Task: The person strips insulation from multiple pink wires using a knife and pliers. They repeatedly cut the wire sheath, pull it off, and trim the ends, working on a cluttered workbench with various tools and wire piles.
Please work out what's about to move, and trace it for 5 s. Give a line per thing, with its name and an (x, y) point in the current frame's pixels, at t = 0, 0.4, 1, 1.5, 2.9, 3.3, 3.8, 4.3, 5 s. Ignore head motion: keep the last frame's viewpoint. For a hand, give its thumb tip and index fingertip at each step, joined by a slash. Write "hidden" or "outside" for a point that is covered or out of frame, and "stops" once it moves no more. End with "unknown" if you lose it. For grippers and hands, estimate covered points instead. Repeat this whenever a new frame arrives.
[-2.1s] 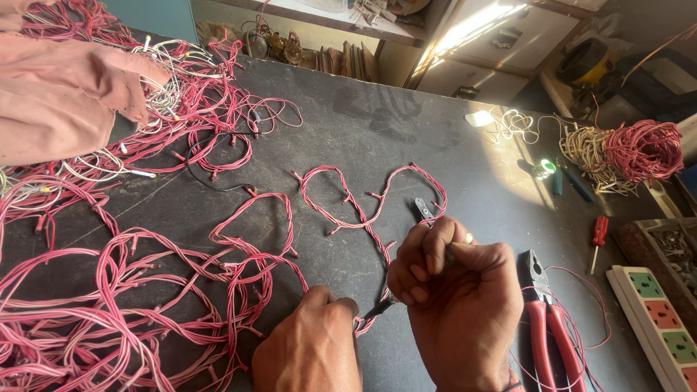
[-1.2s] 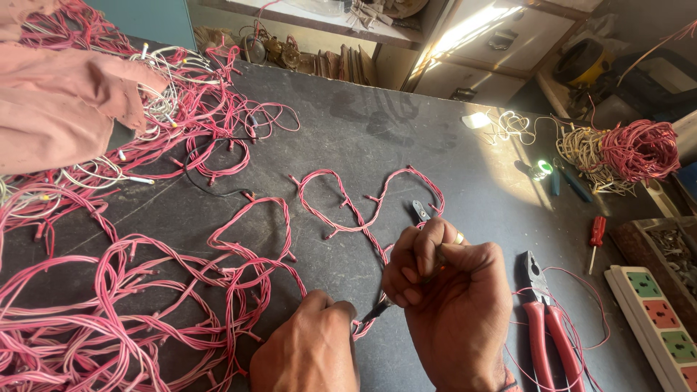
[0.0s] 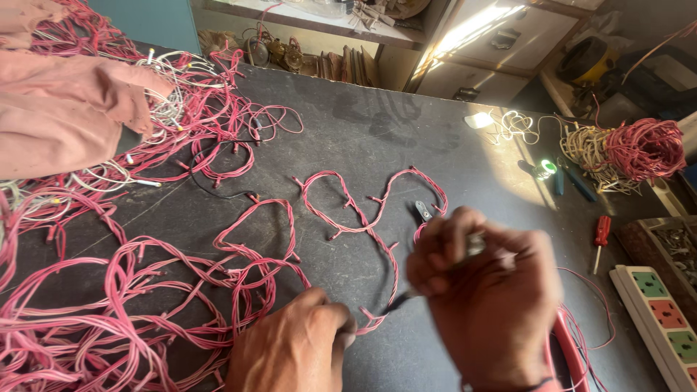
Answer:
pink twisted string-light wire: (363, 327) (354, 309) (348, 286) (349, 280) (342, 278) (343, 278) (347, 269) (348, 275) (336, 271)
clear-handled tester screwdriver with black shaft: (441, 269) (457, 267) (416, 288) (419, 283) (408, 285) (414, 284) (413, 278) (409, 282) (407, 282)
left hand: (347, 339)/(343, 324) (340, 321)/(337, 310) (333, 297)/(318, 276) (370, 297)/(365, 303) (368, 296)/(358, 298) (366, 301)/(355, 291) (338, 276)/(331, 271) (339, 267)/(340, 279) (359, 290)/(344, 285)
right hand: (500, 229)/(466, 256) (415, 286)/(415, 268) (372, 294)/(368, 281) (373, 286)/(369, 277) (365, 296)/(356, 284) (367, 296)/(371, 288) (367, 276)/(370, 269) (367, 284)/(367, 274) (355, 285)/(353, 275)

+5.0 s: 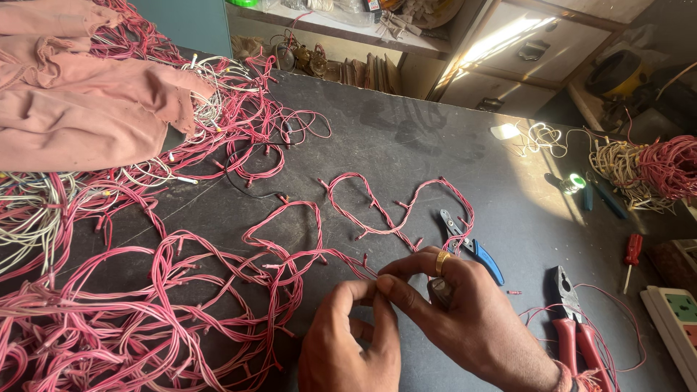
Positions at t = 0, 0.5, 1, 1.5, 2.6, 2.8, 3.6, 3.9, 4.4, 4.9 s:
pink twisted string-light wire: (368, 273) (374, 273) (367, 274) (378, 276) (383, 278) (383, 280) (380, 274) (382, 272) (391, 277) (388, 274)
clear-handled tester screwdriver with black shaft: (440, 289) (445, 283) (451, 286) (452, 284) (449, 290) (447, 293) (454, 294) (452, 294) (460, 311) (462, 306)
left hand: (390, 294)/(374, 288) (379, 289)/(371, 287) (353, 256)/(357, 277) (372, 274)/(370, 270) (375, 262)/(378, 261) (375, 256)/(380, 261) (380, 266)/(383, 254) (375, 265)/(376, 262) (385, 271)/(385, 268) (386, 289)/(377, 274)
right hand: (388, 289)/(385, 279) (398, 286)/(402, 280) (396, 283)/(399, 280) (397, 287)/(395, 276) (402, 293)/(387, 286) (401, 295)/(386, 291) (392, 301)/(385, 279) (396, 299)/(404, 284) (404, 304)/(408, 290) (407, 290)/(406, 269)

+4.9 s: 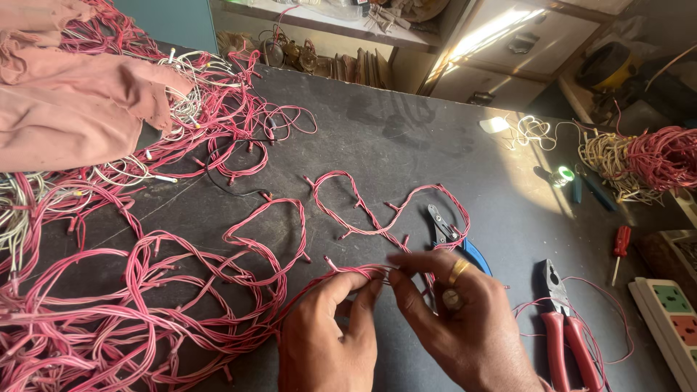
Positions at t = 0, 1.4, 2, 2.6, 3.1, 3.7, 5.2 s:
pink twisted string-light wire: (377, 269) (371, 264) (374, 266) (368, 277) (388, 307) (365, 335) (363, 329)
clear-handled tester screwdriver with black shaft: (451, 299) (443, 293) (460, 276) (466, 271) (455, 275) (474, 275) (416, 286)
left hand: (375, 284)/(367, 269) (354, 253)/(366, 265) (380, 275)/(370, 269) (374, 308)/(342, 320) (383, 297)/(374, 288) (359, 328)/(355, 306) (364, 339)/(359, 308)
right hand: (397, 285)/(396, 264) (392, 286)/(383, 276) (409, 257)/(400, 251) (412, 258)/(409, 259) (401, 264)/(395, 262) (543, 230)/(474, 236) (485, 260)/(448, 280)

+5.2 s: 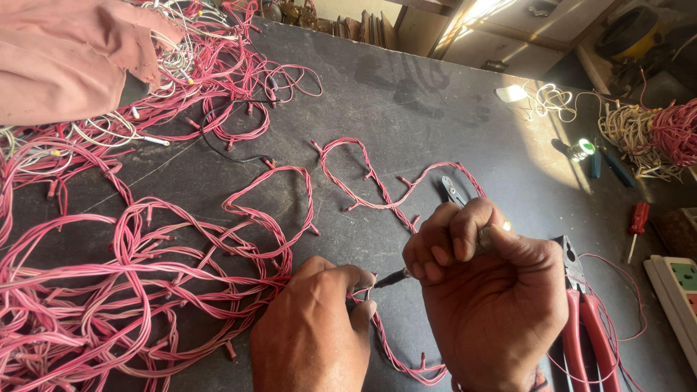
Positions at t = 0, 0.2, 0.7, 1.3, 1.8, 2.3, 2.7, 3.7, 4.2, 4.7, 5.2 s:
left hand: (369, 316)/(363, 284) (373, 311)/(366, 267) (365, 319)/(364, 283) (362, 312)/(364, 277) (362, 315)/(367, 279) (362, 315)/(364, 279) (363, 313)/(367, 277) (354, 309)/(361, 278) (355, 307)/(365, 276) (358, 315)/(360, 283) (351, 310)/(356, 282)
right hand: (515, 233)/(471, 255) (514, 238)/(472, 250) (493, 224)/(453, 238) (498, 229)/(458, 241) (497, 233)/(456, 245) (502, 233)/(456, 245) (500, 233)/(458, 244) (497, 221)/(462, 230) (496, 225)/(461, 235) (499, 225)/(464, 236) (514, 225)/(472, 236)

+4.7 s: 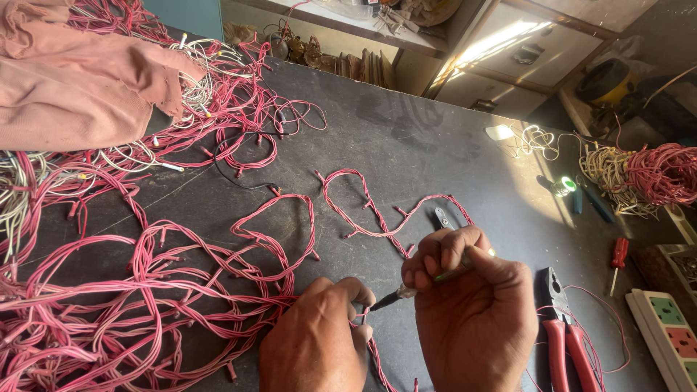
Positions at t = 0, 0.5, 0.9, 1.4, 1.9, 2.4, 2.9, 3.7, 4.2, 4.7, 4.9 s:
pink twisted string-light wire: (363, 320) (362, 318) (362, 318) (362, 318) (361, 319) (363, 317) (360, 322) (343, 279) (346, 270) (340, 280) (351, 281)
clear-handled tester screwdriver with black shaft: (425, 282) (427, 278) (422, 280) (421, 280) (422, 279) (465, 262) (407, 320) (472, 289) (515, 276) (545, 261) (504, 281)
left hand: (360, 337)/(361, 306) (353, 332)/(357, 305) (356, 328)/(359, 299) (358, 332)/(358, 304) (357, 332)/(360, 301) (356, 335)/(360, 299) (361, 339)/(345, 282) (263, 270)/(264, 244) (253, 296)/(248, 243) (302, 292)/(295, 285) (312, 294)/(305, 292)
right hand: (490, 253)/(458, 262) (502, 253)/(465, 263) (489, 255)/(453, 265) (488, 254)/(453, 266) (481, 251)/(454, 264) (548, 247)/(510, 258) (374, 347)/(380, 326) (415, 304)/(417, 294) (459, 286)/(448, 273) (485, 268)/(482, 255) (442, 280)/(448, 257)

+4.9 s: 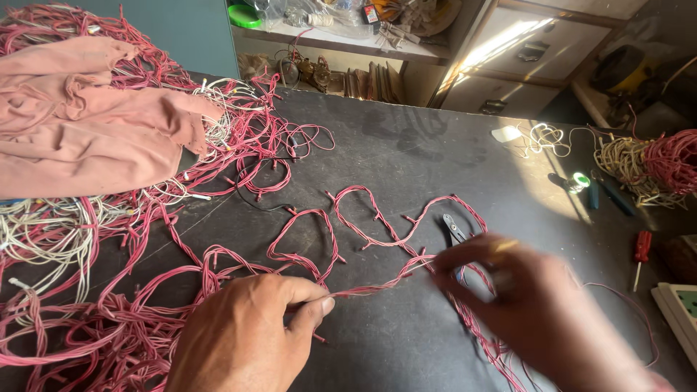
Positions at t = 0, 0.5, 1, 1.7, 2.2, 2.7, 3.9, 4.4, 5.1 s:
pink twisted string-light wire: (359, 291) (358, 290) (336, 279) (404, 319) (409, 334) (407, 323) (399, 341) (396, 342) (393, 335)
clear-handled tester screwdriver with black shaft: (503, 281) (443, 306) (498, 293) (502, 310) (465, 318) (469, 313) (445, 317) (439, 317) (453, 302)
left hand: (324, 304)/(318, 303) (341, 301)/(322, 257) (240, 289)/(229, 244) outside (399, 333)/(389, 306) (404, 345)/(372, 286) (383, 335)/(385, 313) (388, 334)/(382, 333) (380, 331)/(372, 324)
right hand: (444, 284)/(449, 262) (395, 303)/(386, 285) (453, 305)/(442, 281) (461, 324)/(455, 314) (418, 341)/(415, 340) (430, 331)/(419, 324) (417, 335)/(403, 324) (416, 336)/(402, 328) (422, 323)/(418, 314)

